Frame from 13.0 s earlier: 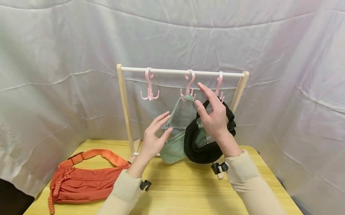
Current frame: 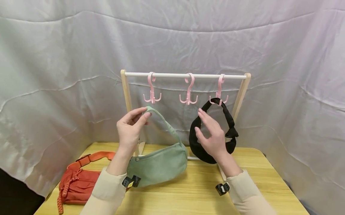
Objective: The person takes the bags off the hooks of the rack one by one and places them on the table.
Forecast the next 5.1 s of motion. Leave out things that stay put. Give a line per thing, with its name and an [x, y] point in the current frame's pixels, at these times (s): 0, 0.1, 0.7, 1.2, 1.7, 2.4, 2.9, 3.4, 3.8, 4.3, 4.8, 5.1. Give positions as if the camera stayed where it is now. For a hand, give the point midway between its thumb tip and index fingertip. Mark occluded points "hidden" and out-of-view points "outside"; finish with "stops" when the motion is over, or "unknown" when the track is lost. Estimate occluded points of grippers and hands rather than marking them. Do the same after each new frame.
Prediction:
mint green shoulder bag: [160, 165] [159, 165] [162, 167] [163, 170] [166, 175] [170, 177] [175, 180] [177, 179] [178, 179] [179, 179] stops
left hand: [149, 111] [150, 112] [152, 114] [153, 118] [149, 119] [142, 121] [141, 123] [144, 129] [144, 134] [146, 141] [150, 146] [152, 149]
right hand: [199, 120] [198, 124] [190, 145] [186, 153] [189, 154] [190, 156] [194, 156] [199, 156] [202, 156] [205, 156] [207, 155] [208, 154]

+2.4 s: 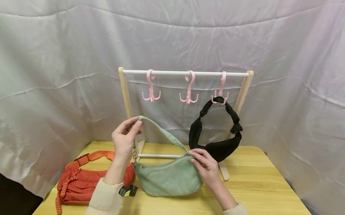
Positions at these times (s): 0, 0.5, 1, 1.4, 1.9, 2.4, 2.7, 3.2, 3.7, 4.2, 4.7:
mint green shoulder bag: [170, 178] [175, 181] [177, 180] [178, 179] [179, 179] [181, 178] [180, 178] [181, 177] [181, 178] [177, 180] [173, 183]
left hand: [141, 120] [140, 123] [143, 129] [143, 134] [146, 141] [149, 146] [151, 149] [155, 155] [155, 157] [153, 158] [152, 159]
right hand: [191, 156] [194, 157] [200, 157] [203, 156] [206, 156] [208, 155] [209, 155] [211, 154] [210, 155] [204, 158] [199, 161]

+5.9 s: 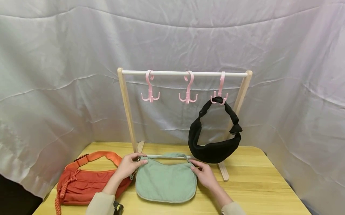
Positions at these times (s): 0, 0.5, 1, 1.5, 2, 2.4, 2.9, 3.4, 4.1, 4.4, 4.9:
left hand: [148, 158] [150, 158] [150, 160] [150, 161] [150, 162] [149, 161] [151, 157] [157, 153] [166, 146] [173, 141] [185, 133]
right hand: [190, 163] [191, 162] [191, 162] [190, 164] [191, 164] [193, 163] [197, 161] [202, 159] [211, 152] [215, 146] [226, 131]

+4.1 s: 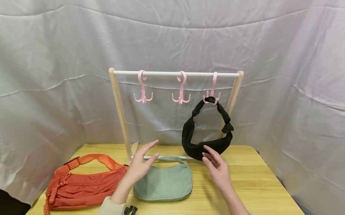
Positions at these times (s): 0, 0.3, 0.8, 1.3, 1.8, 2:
left hand: [160, 147] [166, 142] [178, 133] [188, 125] [194, 116] [195, 112]
right hand: [204, 152] [208, 146] [219, 131] [230, 113] [230, 96] [226, 89]

